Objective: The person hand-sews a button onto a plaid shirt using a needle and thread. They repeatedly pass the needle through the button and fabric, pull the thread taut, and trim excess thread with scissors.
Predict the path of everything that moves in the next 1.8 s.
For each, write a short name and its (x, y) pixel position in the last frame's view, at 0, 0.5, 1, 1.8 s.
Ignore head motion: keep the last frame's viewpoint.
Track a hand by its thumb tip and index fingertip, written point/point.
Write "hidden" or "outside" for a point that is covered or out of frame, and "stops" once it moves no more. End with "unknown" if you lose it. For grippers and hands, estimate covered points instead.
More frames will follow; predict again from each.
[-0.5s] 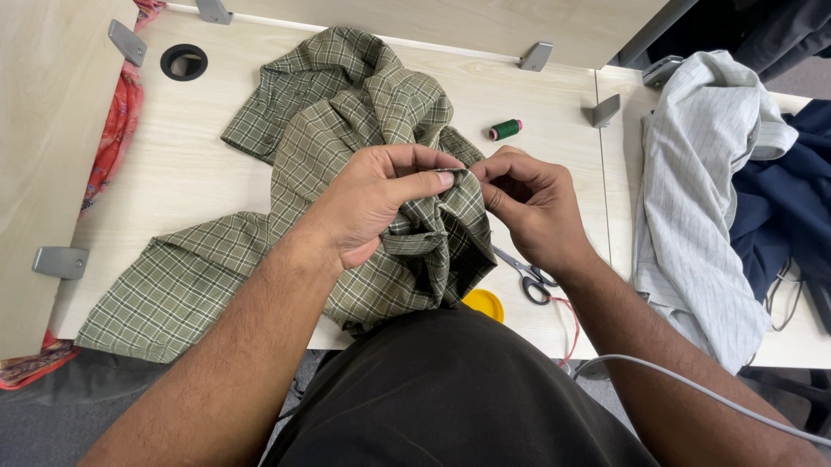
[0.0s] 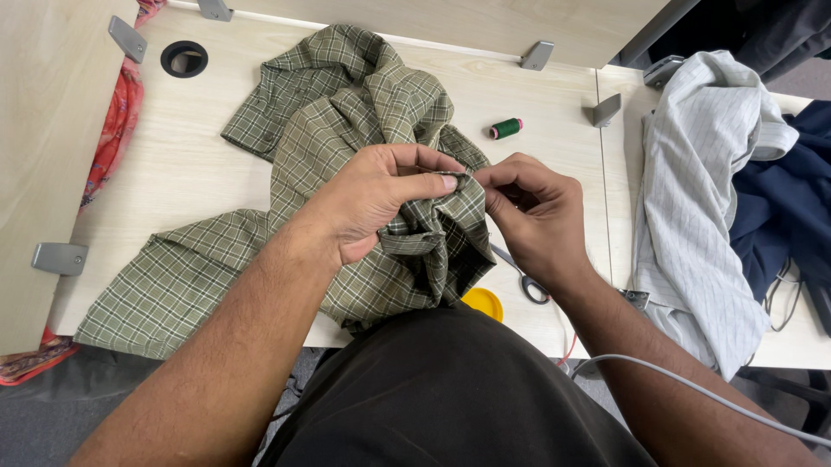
sewing needle with thread: (469, 174) (468, 170) (468, 170) (485, 165)
left hand: (452, 184)/(462, 176) (454, 182)/(464, 174) (451, 180)/(456, 170) (439, 188)/(440, 180)
right hand: (476, 192)/(472, 184) (477, 188)/(476, 179) (478, 184)/(484, 163) (514, 142)/(511, 138)

